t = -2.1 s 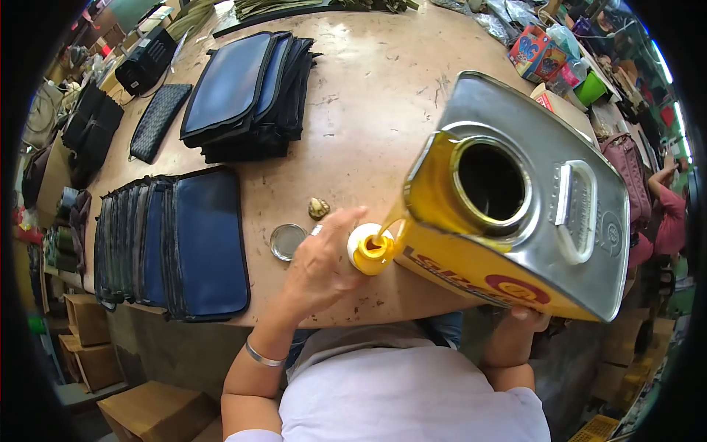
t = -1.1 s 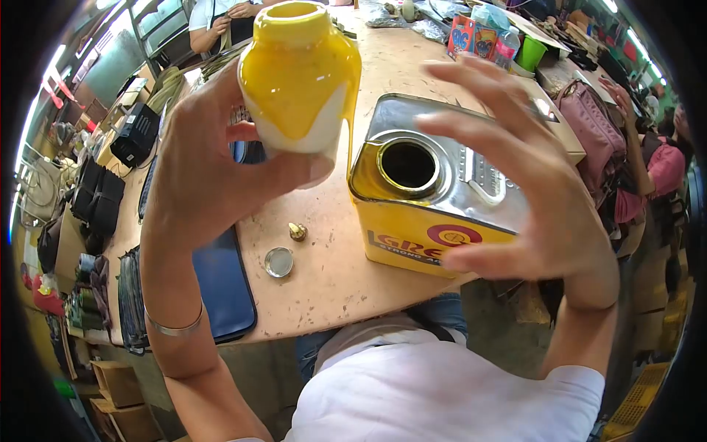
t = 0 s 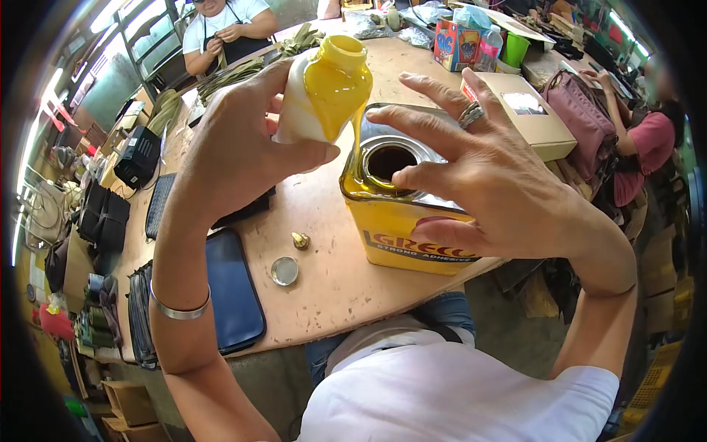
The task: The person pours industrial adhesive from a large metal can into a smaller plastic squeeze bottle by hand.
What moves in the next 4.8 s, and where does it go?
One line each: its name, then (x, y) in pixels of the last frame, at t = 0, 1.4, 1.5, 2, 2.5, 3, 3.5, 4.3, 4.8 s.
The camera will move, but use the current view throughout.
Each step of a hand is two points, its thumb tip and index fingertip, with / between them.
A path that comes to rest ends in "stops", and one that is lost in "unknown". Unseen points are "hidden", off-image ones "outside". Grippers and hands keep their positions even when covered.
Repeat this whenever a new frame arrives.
small white plastic squeeze bottle: (324, 97) (353, 85) (348, 83) (351, 85) (354, 78) (343, 86) (357, 83) (342, 96) (356, 88)
left hand: (328, 153)/(319, 74) (341, 139)/(338, 60) (341, 136)/(339, 55) (338, 141)/(338, 62) (347, 142)/(342, 50) (327, 148)/(323, 56) (347, 145)/(342, 52) (331, 154)/(325, 63) (336, 147)/(339, 50)
right hand: (431, 220)/(415, 179) (413, 37)/outside (466, 105)/(408, 90) (438, 132)/(381, 127) (445, 129)/(401, 117) (453, 161)/(407, 172) (438, 139)/(391, 134) (456, 168)/(411, 179) (461, 165)/(400, 149)

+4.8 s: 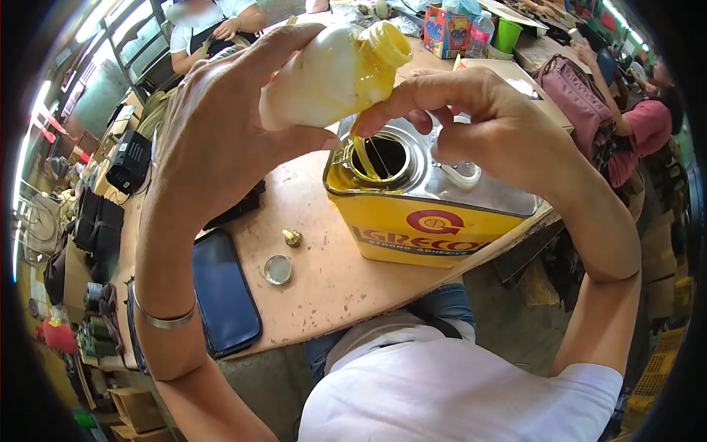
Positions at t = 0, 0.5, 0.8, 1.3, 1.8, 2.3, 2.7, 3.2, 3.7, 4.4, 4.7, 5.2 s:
small white plastic squeeze bottle: (334, 75) (309, 50) (316, 61) (307, 75) (303, 67) (306, 69) (305, 72) (299, 82) (297, 83) (302, 87) (317, 93) (287, 80)
left hand: (316, 140)/(314, 37) (335, 112)/outside (313, 130)/(300, 36) (298, 140)/(286, 42) (295, 128)/(286, 42) (299, 131)/(288, 47) (303, 135)/(289, 51) (323, 147)/(289, 44) (320, 144)/(280, 36) (304, 153)/(285, 59) (313, 157)/(295, 62) (291, 138)/(274, 61)
right hand: (452, 153)/(385, 139) (441, 155)/(402, 173) (452, 133)/(400, 135) (417, 186)/(400, 167) (388, 200)/(351, 143) (412, 201)/(380, 153) (406, 210)/(382, 178) (421, 225)/(411, 172) (370, 237)/(374, 215) (363, 238)/(400, 172) (398, 180)/(381, 121) (411, 196)/(389, 155)

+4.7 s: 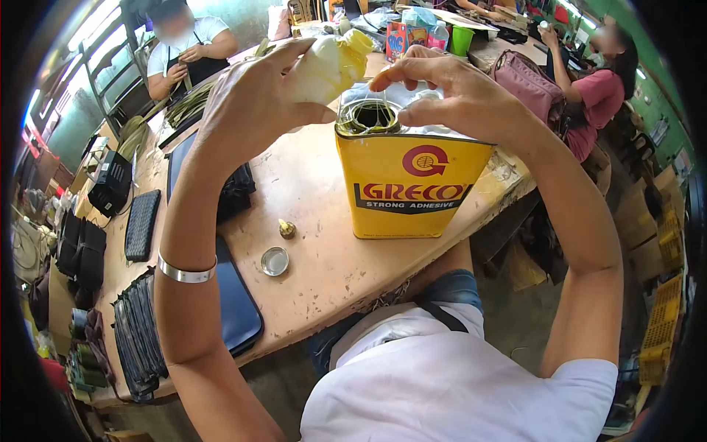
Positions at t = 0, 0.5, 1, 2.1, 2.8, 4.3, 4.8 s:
large yellow metal adhesive can: (411, 166) (411, 166) (411, 166) (411, 166) (411, 166) (406, 166) (394, 174)
small white plastic squeeze bottle: (328, 69) (294, 69) (287, 97) (263, 198) (308, 130) (315, 230) (312, 238)
left hand: (325, 116)/(310, 49) (304, 106)/(288, 50) (307, 123)/(279, 73) (298, 221)/(252, 171) (335, 166)/(289, 94) (340, 244)/(304, 213) (340, 248)/(308, 223)
right hand: (396, 118)/(376, 87) (406, 133)/(383, 112) (429, 131)/(402, 106) (397, 97)/(383, 97) (398, 123)/(369, 110) (481, 186)/(488, 101) (455, 190)/(476, 103)

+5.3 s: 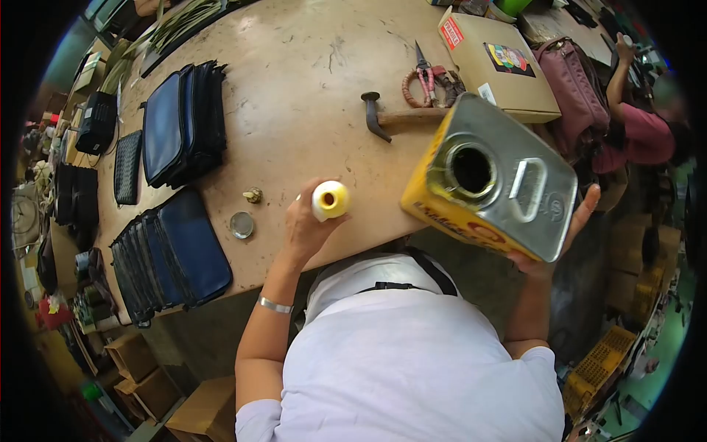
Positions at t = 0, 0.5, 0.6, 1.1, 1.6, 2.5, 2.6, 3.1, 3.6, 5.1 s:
large yellow metal adhesive can: (492, 182) (513, 195) (513, 197) (519, 199) (521, 200) (525, 193) (535, 194) (539, 195) (535, 199) (528, 174)
small white plastic squeeze bottle: (329, 201) (378, 189) (378, 189) (380, 190) (397, 188) (398, 190) (408, 187) (413, 184) stops
left hand: (346, 213)/(328, 179) (380, 209)/(381, 158) (380, 211)/(378, 154) (381, 212)/(376, 159) (446, 246)/(435, 173) (398, 208)/(392, 172) (405, 206)/(400, 171) (456, 241)/(456, 191) (494, 233)/(491, 205) (487, 200)/(486, 177)
right hand: (513, 260)/(585, 185) (517, 267)/(599, 223) (515, 265)/(599, 229) (521, 273)/(592, 226) (524, 276)/(593, 227) (534, 265)/(598, 210) (542, 262)/(607, 216) (543, 264)/(609, 218) (602, 250)/(605, 197) (548, 227)/(614, 188)

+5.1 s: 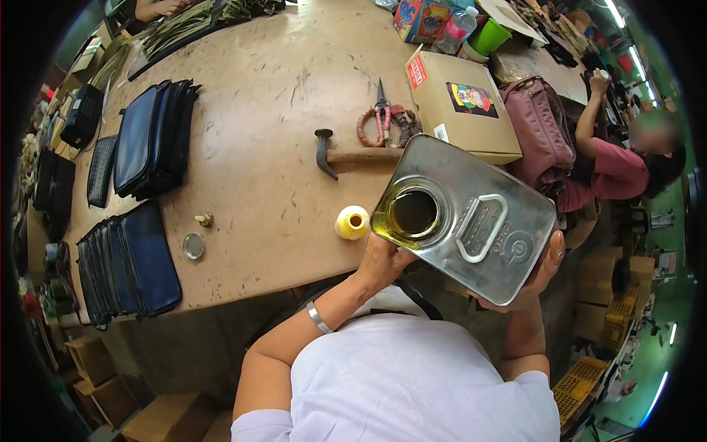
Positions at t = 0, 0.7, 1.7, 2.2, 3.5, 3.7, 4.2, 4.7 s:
right hand: (481, 274)/(557, 234) (472, 293)/(557, 229) (475, 292)/(562, 234) (463, 292)/(550, 233) (472, 294)/(560, 234) (473, 300)/(558, 231) (475, 298)/(561, 235) (478, 294)/(560, 243)

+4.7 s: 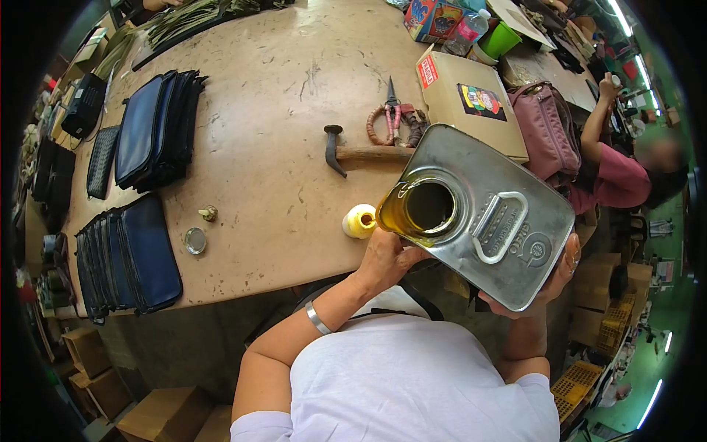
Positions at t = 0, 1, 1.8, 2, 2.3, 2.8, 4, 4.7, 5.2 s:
right hand: (488, 297)/(569, 248) (483, 294)/(572, 234) (476, 297)/(561, 232) (476, 292)/(560, 232) (476, 286)/(559, 229) (476, 294)/(557, 231) (479, 298)/(559, 226) stops

